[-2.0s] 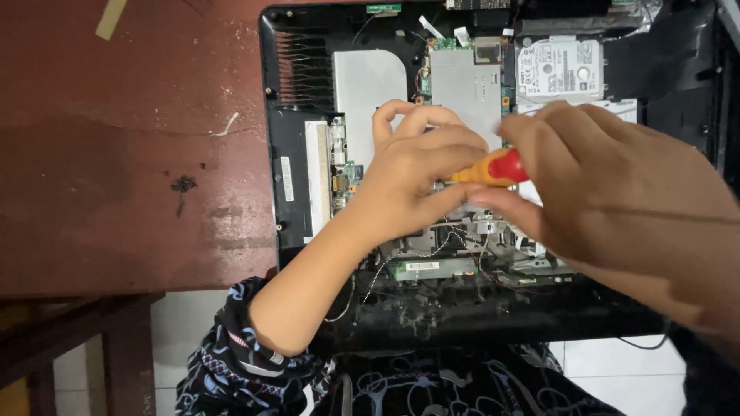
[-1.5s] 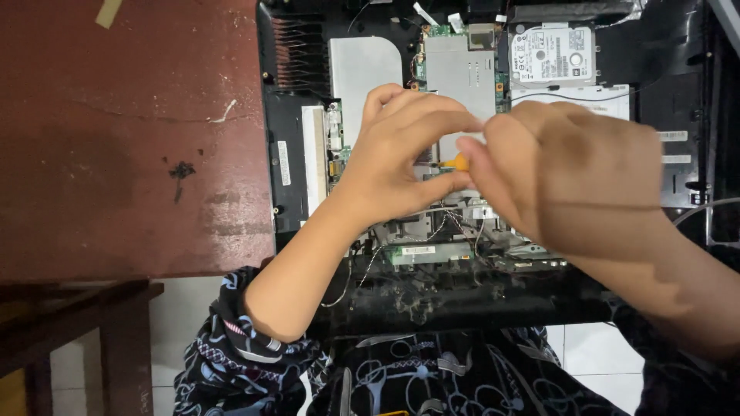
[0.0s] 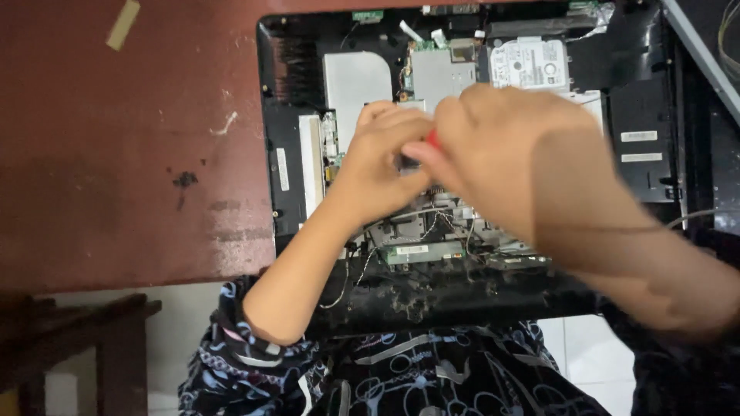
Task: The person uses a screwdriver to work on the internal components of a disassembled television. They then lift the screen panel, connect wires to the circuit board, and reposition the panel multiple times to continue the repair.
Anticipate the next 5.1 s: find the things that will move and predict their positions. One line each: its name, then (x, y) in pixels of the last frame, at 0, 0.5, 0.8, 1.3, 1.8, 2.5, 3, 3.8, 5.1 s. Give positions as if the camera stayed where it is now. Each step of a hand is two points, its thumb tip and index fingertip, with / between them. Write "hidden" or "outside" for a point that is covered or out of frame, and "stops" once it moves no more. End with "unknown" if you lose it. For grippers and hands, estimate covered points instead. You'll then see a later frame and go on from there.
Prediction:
orange screwdriver with red cap: (431, 141) (446, 139) (460, 146) (450, 148) (455, 133) (442, 133) (522, 157) (531, 145) (558, 142)
left hand: (433, 160)/(444, 153) (437, 149)/(452, 144) (444, 161)/(457, 161) (439, 163)/(456, 138) (437, 137)/(462, 135) (243, 147)/(272, 144) (351, 281)/(354, 265) (330, 258)/(334, 239) (356, 277)/(352, 218)
right hand: (422, 150)/(466, 135) (532, 143)/(483, 136) (436, 166)/(514, 147) (458, 115)/(517, 141) (445, 129)/(519, 118) (435, 97)/(501, 108) (570, 179)/(570, 133) (543, 212)/(515, 185) (421, 233)/(404, 214)

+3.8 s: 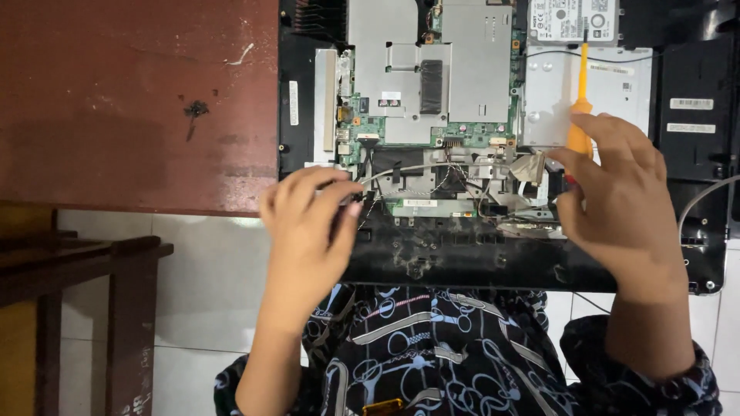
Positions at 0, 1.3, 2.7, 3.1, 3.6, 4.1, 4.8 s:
orange screwdriver with red cap: (580, 112) (617, 113) stops
black-and-white twisted wire: (377, 199) (377, 199) (395, 196) (396, 193) (403, 185) (397, 192) (397, 194)
left hand: (355, 207)/(361, 189) (378, 232)/(382, 170) (397, 204)/(369, 204) (386, 209)/(392, 205) (388, 205)/(386, 201) (382, 201)/(382, 197) (386, 216)/(389, 200)
right hand: (582, 188)/(555, 157) (451, 194)/(435, 172) (404, 196)/(402, 199) (411, 189)/(397, 187) (443, 175)/(421, 179) (419, 209)/(407, 202) (413, 197)/(408, 196)

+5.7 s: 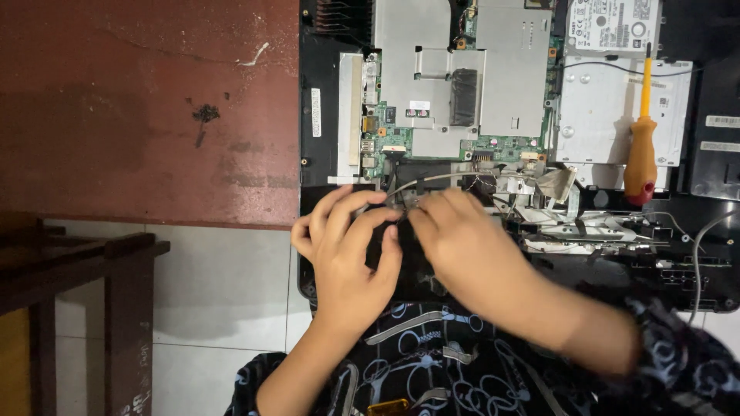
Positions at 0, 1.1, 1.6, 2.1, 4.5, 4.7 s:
left hand: (392, 227)/(399, 220) (383, 232)/(392, 227) outside/(571, 402) (580, 379)/(586, 384) outside/(697, 371) outside
right hand: (428, 231)/(415, 224) (416, 227)/(412, 224) outside outside unknown

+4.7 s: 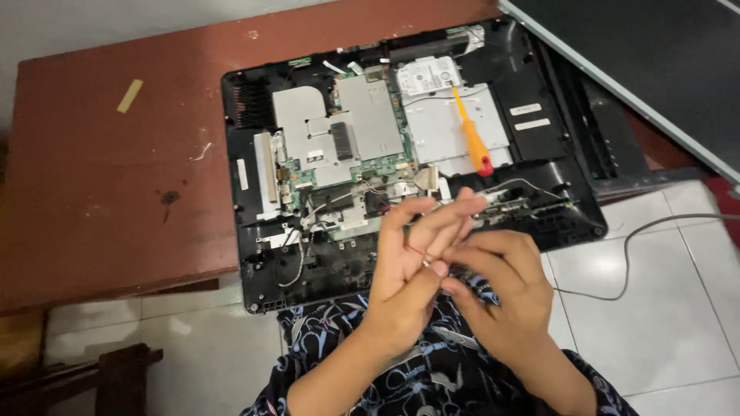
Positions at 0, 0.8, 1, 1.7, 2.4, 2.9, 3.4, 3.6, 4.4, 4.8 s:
yellow-green wire harness with white plugs: (430, 263) (456, 241) (447, 237) (425, 237) (405, 226) (404, 227) (400, 225) (399, 224) (444, 257) (476, 290)
left hand: (445, 260)/(430, 203) (449, 238)/(452, 228) (441, 234)/(446, 230) (414, 233)/(422, 236) (395, 224)/(391, 211) (389, 218)/(391, 212) (382, 224)/(388, 211) (382, 221)/(387, 217) (391, 229)/(380, 221) (383, 228)/(373, 217)
right hand: (449, 274)/(448, 254) (453, 254)/(451, 267) (454, 250)/(447, 256) (440, 259)/(436, 243) (422, 234)/(420, 229) (422, 236)/(417, 233) (419, 234)/(415, 233) (418, 233)/(414, 230) (511, 307)/(496, 287) (563, 261)/(554, 251)

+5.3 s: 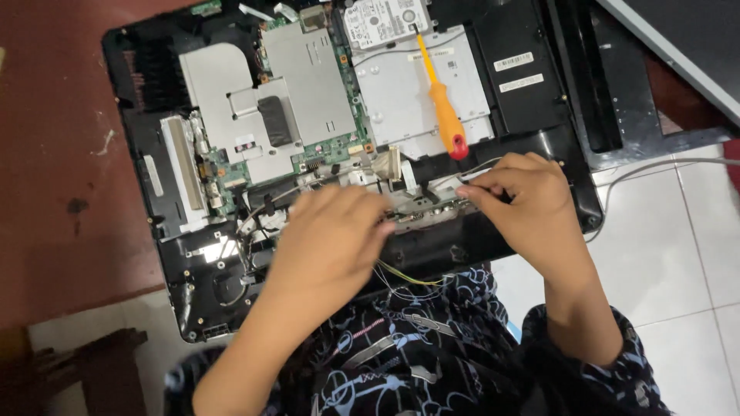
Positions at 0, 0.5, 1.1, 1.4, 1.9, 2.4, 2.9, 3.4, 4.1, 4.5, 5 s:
yellow-green wire harness with white plugs: (416, 282) (415, 284) (409, 279) (408, 278) (404, 281) (401, 280) (398, 280) (407, 281) (422, 281) (424, 275) (405, 270)
left hand: (389, 227)/(387, 212) (452, 198)/(454, 189) (457, 190)/(450, 198) (453, 189)/(447, 194) (452, 197)/(446, 197) (446, 194)/(445, 193) (441, 191)/(448, 187) (440, 194)/(439, 193) (442, 200)/(443, 204) (437, 206)/(443, 175) (455, 177)/(456, 181)
right hand: (459, 193)/(468, 192) (473, 198)/(474, 193) (473, 200)/(473, 194) (468, 199)/(470, 193) (461, 203)/(466, 193) (462, 201)/(467, 193) (458, 189)/(473, 197) (477, 195)/(479, 196) (469, 191)/(474, 178) (471, 193)/(470, 173) (475, 187)/(464, 191)

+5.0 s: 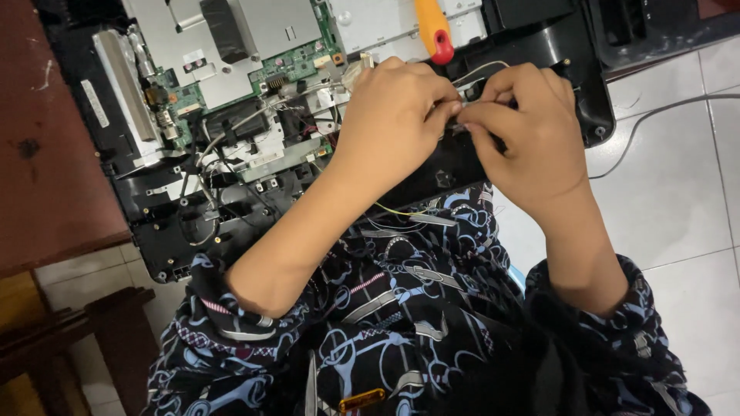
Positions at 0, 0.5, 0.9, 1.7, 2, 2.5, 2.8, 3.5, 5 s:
left hand: (452, 104)/(454, 110) (448, 102)/(451, 109) (451, 106)/(454, 108) (446, 115)/(452, 108) (443, 114)/(445, 115) (426, 115)/(441, 120) (441, 111)/(441, 119) (436, 111)/(437, 116) (429, 107)/(447, 113)
right hand: (475, 114)/(462, 119) (487, 115)/(462, 113) (482, 110)/(465, 108) (459, 109)/(457, 95) (461, 108)/(461, 104) (462, 106)/(462, 106) (462, 106)/(462, 104) (468, 107)/(471, 106) (463, 104)/(478, 110)

